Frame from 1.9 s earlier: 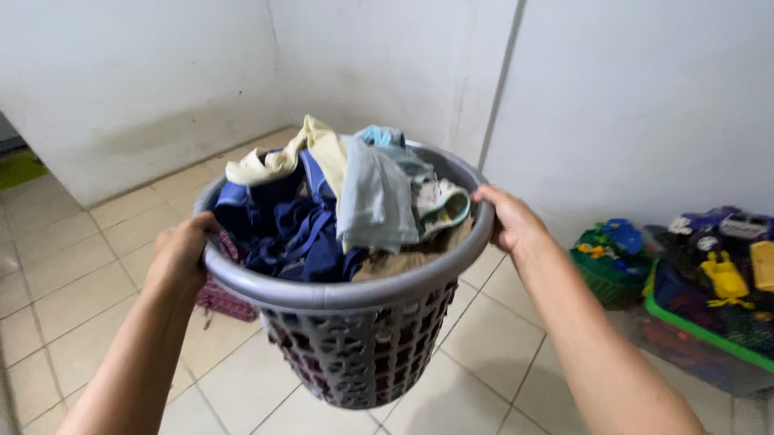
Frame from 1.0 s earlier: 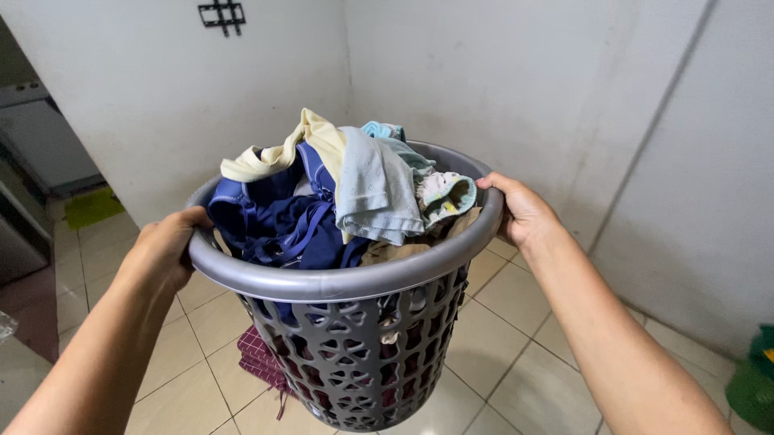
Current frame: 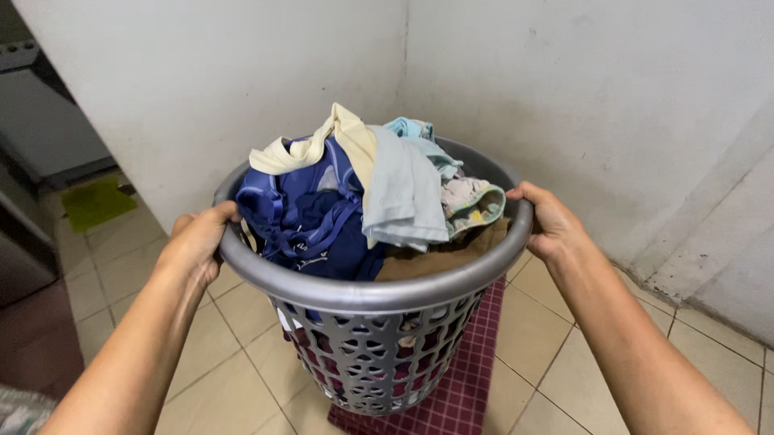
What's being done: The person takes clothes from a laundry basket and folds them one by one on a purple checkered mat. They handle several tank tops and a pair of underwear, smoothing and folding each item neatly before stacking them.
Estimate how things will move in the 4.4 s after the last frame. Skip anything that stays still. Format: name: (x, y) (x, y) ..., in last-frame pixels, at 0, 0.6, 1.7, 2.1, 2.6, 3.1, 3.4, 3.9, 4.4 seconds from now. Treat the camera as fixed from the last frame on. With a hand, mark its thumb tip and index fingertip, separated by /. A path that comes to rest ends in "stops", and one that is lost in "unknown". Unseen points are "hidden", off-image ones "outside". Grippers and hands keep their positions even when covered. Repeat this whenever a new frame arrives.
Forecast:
gray plastic laundry basket: (376, 268) (321, 193) (283, 169) (313, 142) (335, 143) (346, 168) (355, 180) stops
left hand: (234, 208)/(235, 217) (223, 149)/(227, 159) (236, 142)/(242, 148) (276, 117)/(275, 131) (302, 116)/(307, 126) (321, 144)/(316, 157) (328, 161)/(324, 170) (336, 163)/(331, 169) (337, 162)/(331, 168)
right hand: (510, 193)/(507, 193) (440, 153)/(443, 159) (357, 177)/(362, 183) (378, 150)/(379, 157) (394, 157)/(395, 163) (397, 182)/(399, 187) (399, 192)/(406, 199) stops

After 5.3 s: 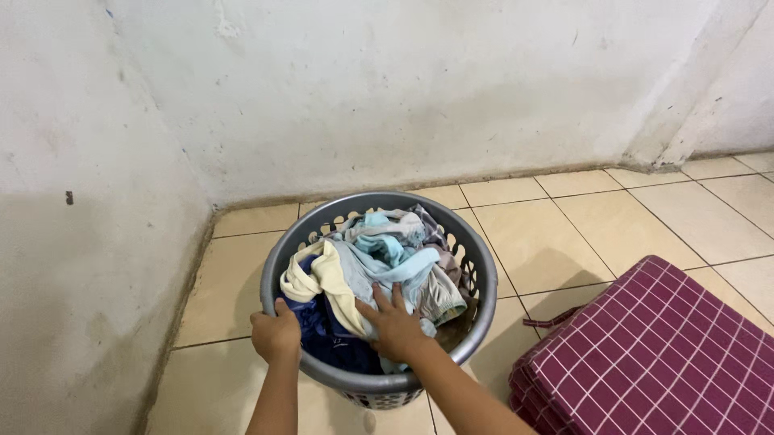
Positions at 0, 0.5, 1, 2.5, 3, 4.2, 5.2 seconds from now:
purple checkered folded mat: (659, 360) (659, 360) (659, 360) (659, 360) (659, 360) outside (698, 348)
cream tank top: (324, 278) (336, 258) (386, 268) (368, 279) stops
pale blue garment: (381, 284) (393, 295) (441, 304) (428, 307) stops
left hand: (279, 298)/(267, 316) (290, 277)/(253, 277) (418, 318)/(393, 276) (361, 311)/(346, 291) (332, 306)/(285, 282) (584, 431)/(635, 409) (564, 370)/(549, 328)
right hand: (373, 349)/(354, 299) (383, 280)/(380, 266) (427, 270)/(439, 242) (449, 318)/(498, 277) (460, 344)/(488, 325) unknown

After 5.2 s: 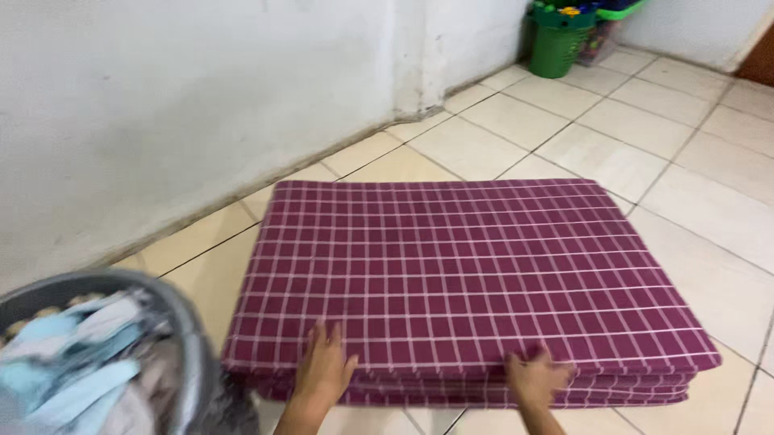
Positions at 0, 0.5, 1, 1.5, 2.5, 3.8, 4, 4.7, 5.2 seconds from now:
gray plastic laundry basket: (97, 369) outside outside outside outside outside outside outside outside
purple checkered folded mat: (453, 278) (465, 316) (465, 316) (465, 316) (465, 316) (465, 316) (559, 237) (485, 273) (467, 278)
left hand: (355, 358)/(333, 319) (153, 351)/(144, 323) outside outside (750, 411)/(707, 368) (738, 256)/(704, 261) (613, 370)/(611, 317) (532, 403)/(534, 378) outside
right hand: (507, 352)/(542, 342) (184, 370)/(225, 342) (177, 425)/(224, 363) outside outside outside outside outside outside

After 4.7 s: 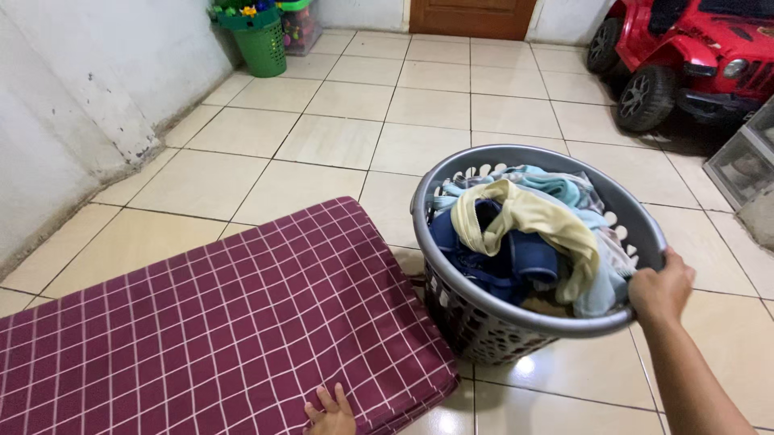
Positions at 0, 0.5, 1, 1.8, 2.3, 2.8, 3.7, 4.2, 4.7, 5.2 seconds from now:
purple checkered folded mat: (218, 338) (188, 362) stops
cream tank top: (522, 224) (522, 224) (463, 205) (384, 233) (354, 229) (317, 280) (314, 259) (307, 271) (284, 206) (287, 201)
pale blue garment: (587, 248) (587, 248) (499, 246) (432, 232) (549, 200) stops
left hand: (341, 410)/(337, 384) (470, 413)/(468, 388) (450, 239)/(439, 240) (371, 184)/(376, 207) (340, 155)/(342, 171) (294, 185)/(314, 200) (215, 200)/(234, 207) (175, 237)/(164, 228) (181, 157)/(181, 160) (129, 155)/(136, 153)
right hand: (652, 274)/(668, 249) (629, 233)/(642, 223) (482, 162)/(478, 179) (454, 209)/(437, 180) (507, 136)/(511, 121) (299, 202)/(312, 199) (364, 163)/(356, 163) (394, 171)/(396, 167) (365, 137)/(359, 144) (395, 124)/(398, 127)

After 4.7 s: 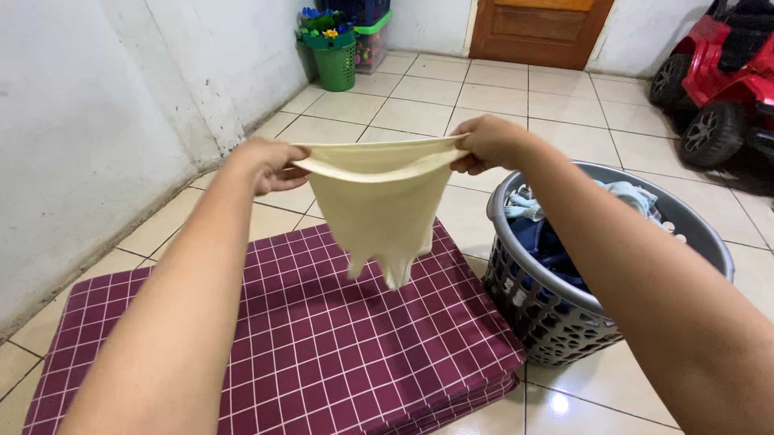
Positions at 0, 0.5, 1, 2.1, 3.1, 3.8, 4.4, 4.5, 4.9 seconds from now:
cream tank top: (380, 203) (389, 197) (377, 191) (390, 335) (390, 345) (377, 270) (381, 318) stops
left hand: (307, 154)/(306, 157) (278, 150)/(281, 148) (275, 158)/(285, 162) (336, 365)/(335, 367) (341, 322)/(329, 339) (318, 239)/(319, 245) (327, 359)/(324, 360) (330, 359)/(325, 361) (335, 334)/(324, 338)
right hand: (459, 149)/(451, 154) (493, 139)/(493, 141) (464, 149)/(456, 150) (454, 350)/(457, 353) (427, 312)/(434, 321) (433, 229)/(432, 237) (438, 331)/(444, 338) (439, 334)/(444, 341) (430, 291)/(442, 297)

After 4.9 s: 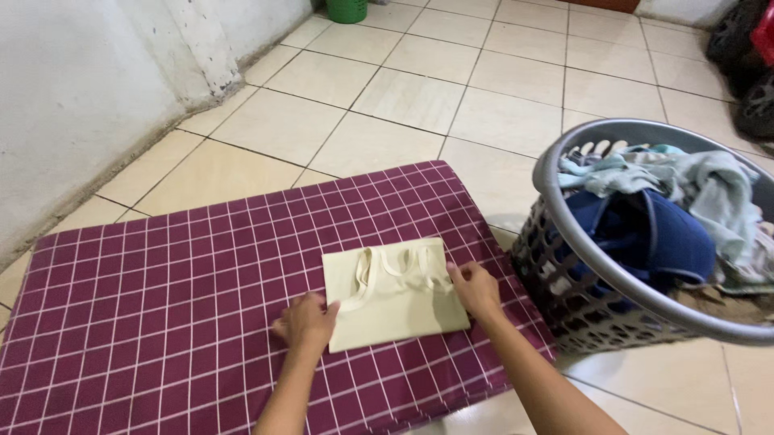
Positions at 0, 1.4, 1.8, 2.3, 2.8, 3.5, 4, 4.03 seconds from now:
cream tank top: (394, 294) (389, 297) (399, 292) (420, 289) (418, 294) (412, 269) (413, 243) (412, 254)
left hand: (338, 309)/(326, 312) (331, 319)/(310, 318) (350, 310)/(345, 298) (412, 335)/(410, 294) (396, 341)/(394, 310) (392, 244)/(388, 251) (375, 245)/(378, 246) (370, 258)/(375, 259)
right hand: (449, 269)/(460, 275) (354, 364)/(350, 336) (370, 296)/(372, 291) (454, 307)/(458, 306) (451, 306)/(454, 299) (431, 253)/(429, 245) (415, 265)/(416, 270) (409, 282)/(408, 284)

